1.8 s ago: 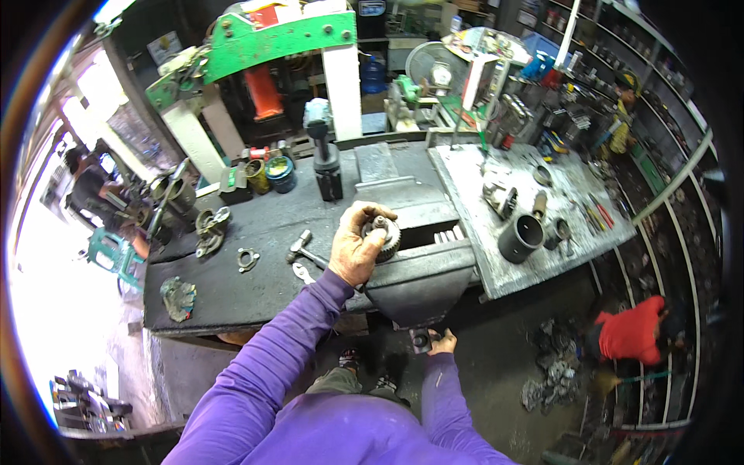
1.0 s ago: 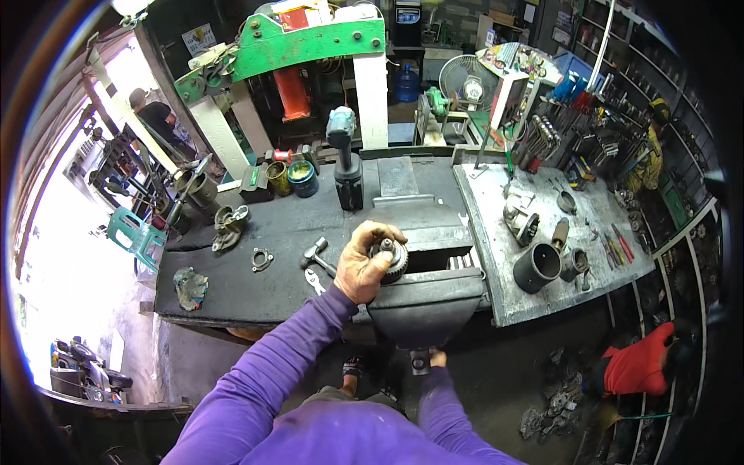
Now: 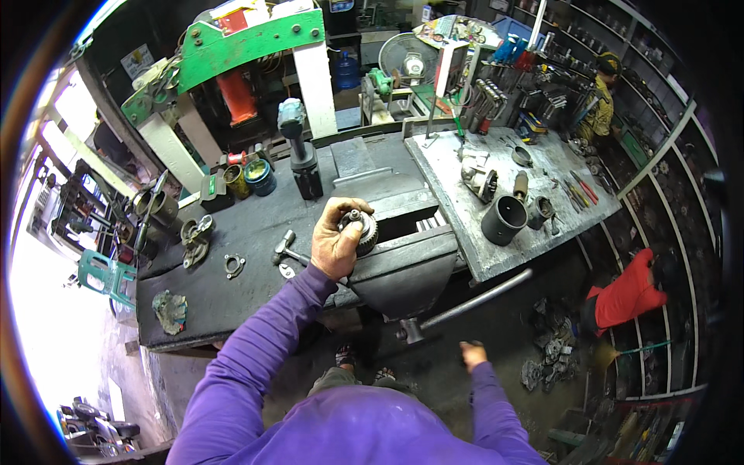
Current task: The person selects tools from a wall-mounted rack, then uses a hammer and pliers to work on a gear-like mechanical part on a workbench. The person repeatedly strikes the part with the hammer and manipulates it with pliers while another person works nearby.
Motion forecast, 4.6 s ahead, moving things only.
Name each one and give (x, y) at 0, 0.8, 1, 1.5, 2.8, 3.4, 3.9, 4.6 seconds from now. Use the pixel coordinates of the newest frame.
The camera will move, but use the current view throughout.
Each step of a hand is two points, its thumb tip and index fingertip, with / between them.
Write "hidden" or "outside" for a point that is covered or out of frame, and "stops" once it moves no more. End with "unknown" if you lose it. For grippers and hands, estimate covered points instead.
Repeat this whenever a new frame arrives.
metal gear assembly with shaft: (358, 229) (342, 230) (312, 245) (310, 322) (288, 280) (315, 279) (323, 272) (318, 253)
steel bench vise handle: (471, 305) (397, 330) (397, 330) (397, 330) (397, 330) (397, 330) (397, 330) (405, 338)
left hand: (356, 225)/(359, 209) (332, 221)/(333, 208) (289, 227)/(296, 218) (286, 304)/(306, 300) (275, 263)/(286, 260) (308, 253)/(327, 259) (324, 244)/(336, 253) (329, 227)/(333, 235)
right hand: (459, 342)/(464, 342) (437, 384)/(443, 377) (435, 371)/(440, 363) (326, 351)/(339, 328) (294, 299)/(295, 294) (297, 296)/(314, 281) (358, 347)/(370, 325) (392, 350)/(414, 337)

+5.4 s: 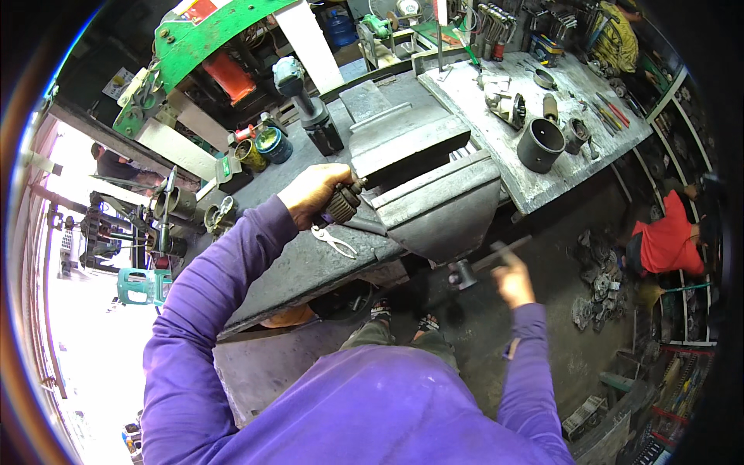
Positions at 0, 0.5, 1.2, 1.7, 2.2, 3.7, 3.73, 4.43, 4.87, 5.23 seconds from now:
steel bench vise handle: (494, 256) (465, 280) (459, 252) (528, 222) (520, 226) (411, 291) (428, 281) (463, 268) (377, 298) (487, 248)
right hand: (485, 274)/(484, 249) (456, 293)/(457, 278) (453, 301)/(443, 273) (485, 269)/(487, 239) (511, 239)/(517, 208) (411, 312)/(408, 286) (414, 303)/(415, 278) (465, 275)/(473, 251) (384, 330)/(372, 314) (506, 253)/(507, 229)

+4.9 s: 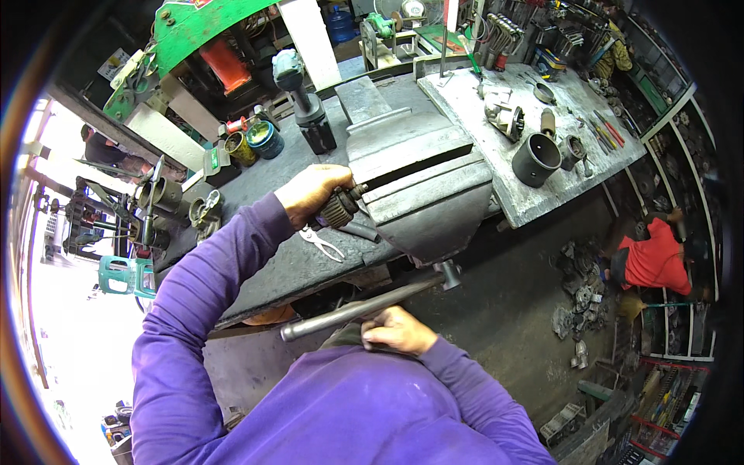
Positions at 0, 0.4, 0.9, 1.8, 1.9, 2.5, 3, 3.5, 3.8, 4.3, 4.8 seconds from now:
metal gear assembly with shaft: (338, 207) (338, 207) (340, 208) (342, 210) (343, 210) (343, 211) (341, 212) (340, 210) (315, 230) (321, 281) (331, 273)
steel bench vise handle: (366, 307) (477, 259) (430, 282) (382, 302) (383, 302) (368, 306) (379, 302) (412, 290) (446, 272) (446, 272) hidden
left hand: (350, 181)/(351, 188) (351, 179)/(353, 187) (352, 183)/(355, 190) (361, 177)/(364, 189) (359, 179)/(363, 190) (361, 180)/(363, 191) (355, 179)/(360, 191) (353, 180)/(358, 191) (315, 197)/(335, 204) (314, 243)/(339, 237) (329, 235)/(347, 233)
right hand: (371, 336)/(358, 320) (494, 264)/(496, 240) (408, 280)/(409, 281) (350, 303)/(348, 306) (350, 306)/(348, 309) (339, 307)/(337, 313) (347, 301)/(342, 307) (383, 292)/(384, 299) (487, 266)/(494, 262) (331, 265)/(328, 242) (338, 257)/(338, 249)

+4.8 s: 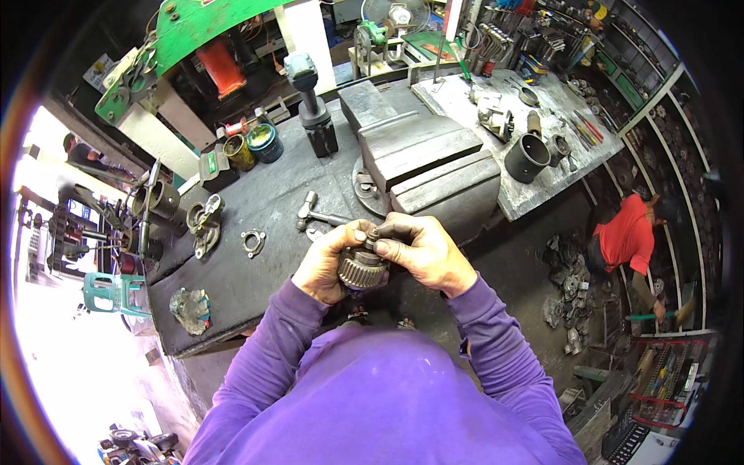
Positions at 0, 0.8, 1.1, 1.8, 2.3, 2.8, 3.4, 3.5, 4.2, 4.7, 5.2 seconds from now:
metal gear assembly with shaft: (364, 266) (373, 240) (359, 218) (361, 203) (363, 203) (363, 203) stops
steel bench vise handle: hidden hidden hidden (452, 283) (442, 279) (423, 279) (509, 234) (494, 241) (472, 266) (431, 284) (431, 272)
left hand: (360, 230)/(375, 227) (363, 214)/(382, 212) (356, 193)/(366, 196) (365, 181)/(371, 188) (367, 180)/(372, 190) (367, 178)/(371, 189) (371, 178)/(374, 191) (372, 179)/(373, 190) (370, 180)/(371, 189) (371, 182)/(370, 192) (381, 179)/(381, 191)
right hand: (375, 249)/(369, 242) (380, 228)/(375, 218) (429, 259)/(427, 245) (446, 289)/(444, 294) (460, 270)/(440, 267) (458, 303)/(449, 268) (539, 227)/(560, 213) (514, 241)/(530, 216) (441, 310)/(425, 269) (417, 300)/(417, 282) (415, 269)/(419, 275)

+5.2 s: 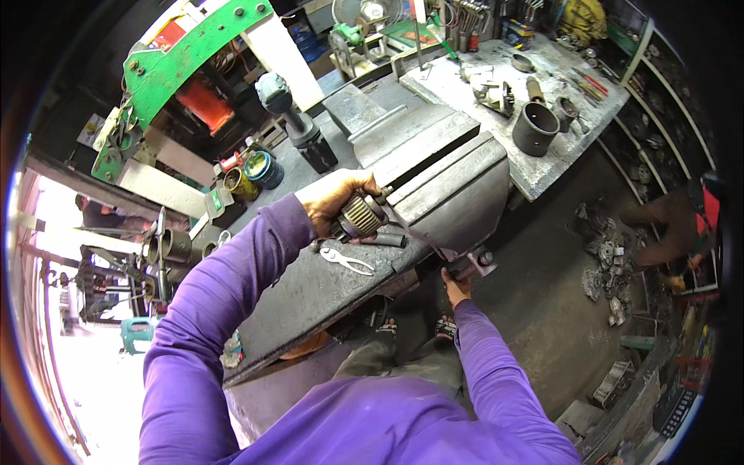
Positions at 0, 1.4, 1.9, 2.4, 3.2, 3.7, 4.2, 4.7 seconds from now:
steel bench vise handle: (459, 267) (442, 288) (443, 295) stops
ball-peen hammer: (379, 238) (379, 238) (342, 232) (333, 275) (567, 354) (573, 333) (577, 314) (580, 295)
blue-handled screwdriver: hidden hidden hidden hidden outside outside outside (650, 139)
left hand: (378, 188)/(381, 200) (324, 328)/(324, 328) (321, 347)/(313, 342) (297, 298)/(295, 293) (557, 119)/(550, 97) outside outside (612, 189)/(617, 165)
right hand: (443, 267)/(449, 272) (419, 327)/(416, 313) (354, 242)/(358, 222) (340, 298)/(350, 275) (557, 356)/(560, 363) (572, 285)/(576, 293) (577, 275)/(581, 282) (573, 306)/(577, 308)

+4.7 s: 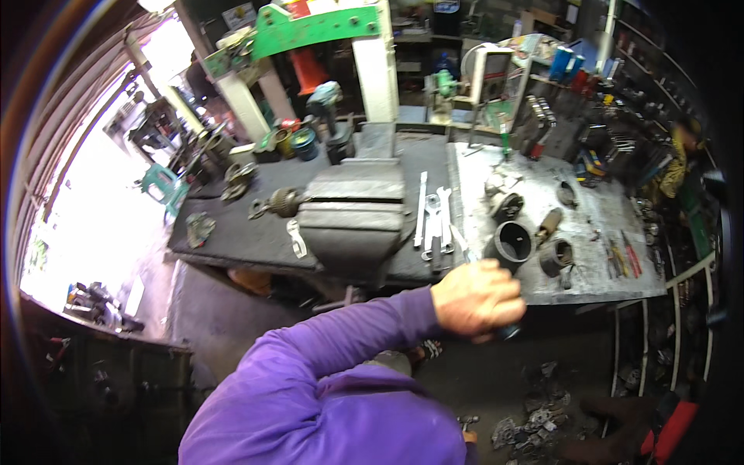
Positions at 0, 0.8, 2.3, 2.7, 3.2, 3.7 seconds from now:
ball-peen hammer: (467, 425) (387, 405) (308, 349) (311, 342) (316, 342) (319, 348)
blue-handled screwdriver: (479, 277) (267, 224) (257, 252) stops
left hand: (493, 332)/(507, 311) (334, 300)/(333, 291) (322, 299)/(322, 290) stops
right hand: (456, 429)/(459, 434) (391, 403)/(386, 407) (299, 357)/(316, 345) (301, 344)/(319, 337) (307, 348)/(324, 340) (310, 352)/(321, 345)

